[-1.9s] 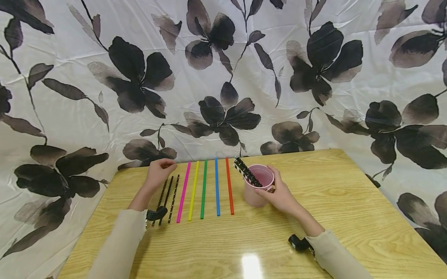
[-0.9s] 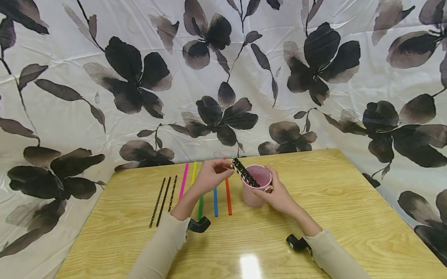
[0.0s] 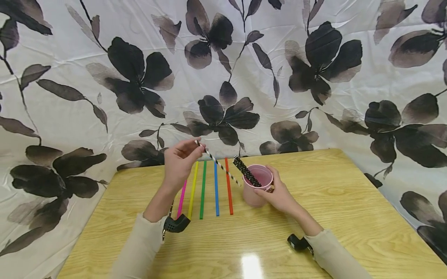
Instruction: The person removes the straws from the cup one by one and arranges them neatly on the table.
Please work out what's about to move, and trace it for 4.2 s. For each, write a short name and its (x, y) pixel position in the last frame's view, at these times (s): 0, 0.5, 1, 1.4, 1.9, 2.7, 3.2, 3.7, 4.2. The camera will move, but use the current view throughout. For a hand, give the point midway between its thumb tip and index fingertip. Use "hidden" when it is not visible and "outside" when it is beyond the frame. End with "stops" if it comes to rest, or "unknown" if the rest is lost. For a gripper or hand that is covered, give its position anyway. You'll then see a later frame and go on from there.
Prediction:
black and white striped straw: (218, 164) (171, 165) (154, 183) (149, 193) (149, 200) stops
left hand: (197, 144) (160, 138) (149, 155) (149, 164) (150, 174) (154, 178) stops

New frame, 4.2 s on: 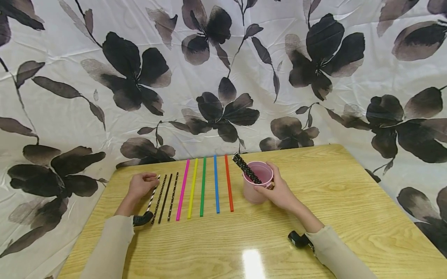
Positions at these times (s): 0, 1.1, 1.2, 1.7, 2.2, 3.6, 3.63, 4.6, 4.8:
black straw with white spots: hidden hidden hidden hidden hidden (224, 152) (221, 150) (156, 165) (145, 177)
left hand: (153, 177) (183, 160) (189, 160) (217, 166) (229, 166) (201, 135) (199, 134) (150, 140) (143, 146)

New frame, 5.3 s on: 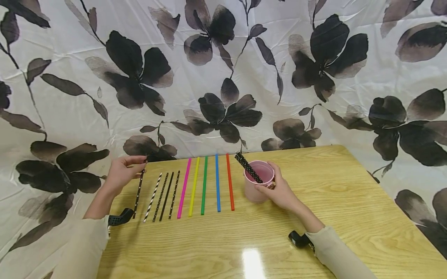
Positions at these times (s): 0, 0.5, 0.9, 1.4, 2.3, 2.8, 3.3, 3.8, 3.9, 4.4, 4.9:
black straw with white spots: (139, 190) (142, 194) (143, 196) (144, 197) (145, 198) (145, 198) (144, 197) (142, 198) (141, 198) (138, 200) (138, 200)
left hand: (141, 160) (143, 171) (145, 175) (147, 178) (148, 178) (148, 178) (146, 173) (167, 161) (174, 161) (217, 165) (233, 165)

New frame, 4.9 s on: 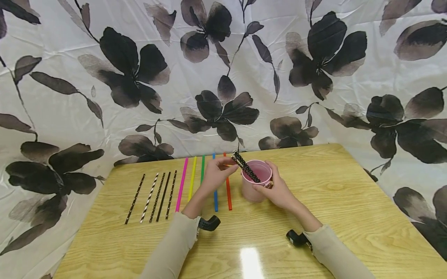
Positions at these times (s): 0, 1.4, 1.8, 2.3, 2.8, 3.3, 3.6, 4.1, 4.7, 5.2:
black straw with fine pale pattern: (244, 170) (219, 159) (201, 173) (174, 209) (154, 241) (137, 254) (115, 251) (126, 256) (159, 256) (158, 257)
left hand: (231, 164) (199, 145) (189, 151) (174, 182) (160, 210) (142, 224) (121, 221) (130, 229) (162, 231) (162, 232)

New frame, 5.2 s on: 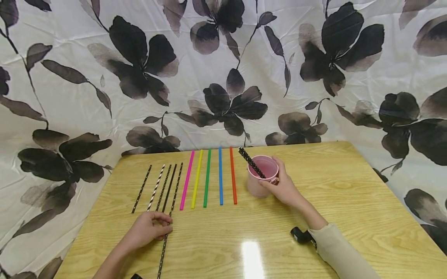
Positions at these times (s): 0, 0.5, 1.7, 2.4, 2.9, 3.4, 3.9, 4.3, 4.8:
black straw with fine pale pattern: hidden hidden hidden hidden hidden hidden (251, 162) (242, 156) (191, 135)
left hand: (168, 224) (168, 224) (167, 222) (173, 197) (215, 165) (234, 156) (238, 154) (223, 142) (166, 122)

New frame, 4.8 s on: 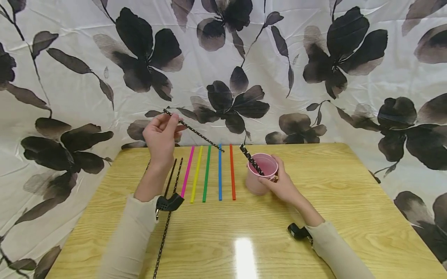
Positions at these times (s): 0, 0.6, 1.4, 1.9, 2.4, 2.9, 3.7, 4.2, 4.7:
black straw with fine pale pattern: (194, 131) (151, 182) (139, 241) (144, 246) (147, 246) stops
left hand: (171, 117) (145, 155) (149, 205) (153, 214) (155, 214) (156, 214) (156, 214) (156, 214) (156, 208)

